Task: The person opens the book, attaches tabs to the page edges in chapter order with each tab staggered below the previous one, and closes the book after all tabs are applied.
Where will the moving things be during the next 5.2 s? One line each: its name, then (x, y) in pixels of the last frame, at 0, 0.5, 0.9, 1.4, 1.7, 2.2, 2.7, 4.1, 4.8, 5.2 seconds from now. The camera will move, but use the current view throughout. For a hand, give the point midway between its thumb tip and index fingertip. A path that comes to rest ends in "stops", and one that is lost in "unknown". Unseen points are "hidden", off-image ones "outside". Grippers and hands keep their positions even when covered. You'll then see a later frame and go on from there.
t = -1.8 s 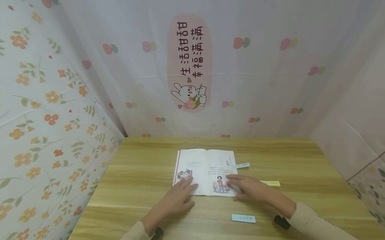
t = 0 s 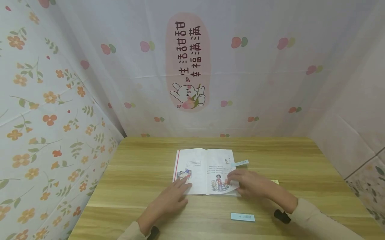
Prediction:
right hand: (235, 187) (235, 183) (236, 183) (236, 184) (237, 182) (237, 180) (228, 173) (204, 185) (209, 190) (217, 190)

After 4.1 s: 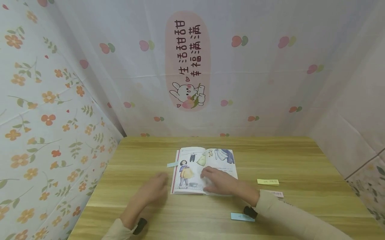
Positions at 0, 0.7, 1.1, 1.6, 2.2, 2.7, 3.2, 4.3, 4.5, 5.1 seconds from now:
left hand: (168, 185) (194, 190) (194, 191) (193, 191) (193, 191) (193, 191) (193, 191) (180, 187) (174, 186) (190, 185)
right hand: (204, 185) (209, 190) (217, 190) (225, 190) (235, 185) (233, 176) (232, 168) (208, 180) (205, 185) (206, 189)

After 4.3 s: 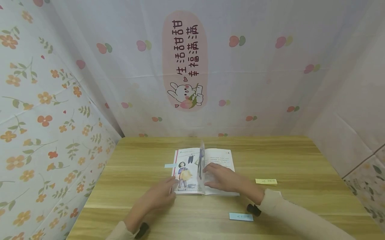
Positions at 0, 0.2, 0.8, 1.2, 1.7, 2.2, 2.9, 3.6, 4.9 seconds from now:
left hand: (178, 188) (172, 186) (188, 185) (194, 188) stops
right hand: (206, 180) (204, 186) (204, 189) (206, 189) (217, 190) (221, 190) (228, 188) (234, 186) (220, 161)

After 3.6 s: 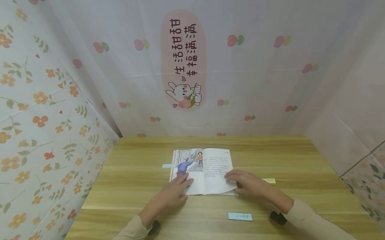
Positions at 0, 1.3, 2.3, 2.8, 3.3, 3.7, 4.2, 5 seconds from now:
left hand: (191, 188) (191, 188) (167, 173) (193, 188) stops
right hand: (232, 186) (219, 161) (204, 188) (206, 191) (216, 191) (221, 192) (225, 191) (229, 192)

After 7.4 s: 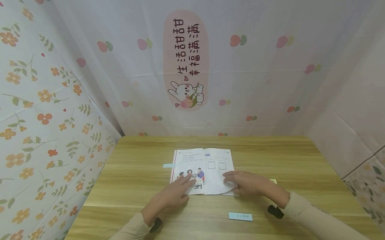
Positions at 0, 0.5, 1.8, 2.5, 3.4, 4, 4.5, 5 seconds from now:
right hand: (232, 188) (233, 182) (221, 162) (206, 179) (203, 191) (206, 191) (214, 187) (214, 187)

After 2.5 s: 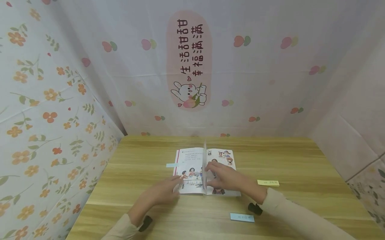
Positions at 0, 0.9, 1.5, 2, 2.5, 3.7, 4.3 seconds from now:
left hand: (182, 187) (190, 184) (195, 189) (198, 186) (209, 173) (211, 158) (211, 164)
right hand: (208, 180) (205, 191) (208, 191) (216, 188) (216, 188) (216, 188) (218, 182)

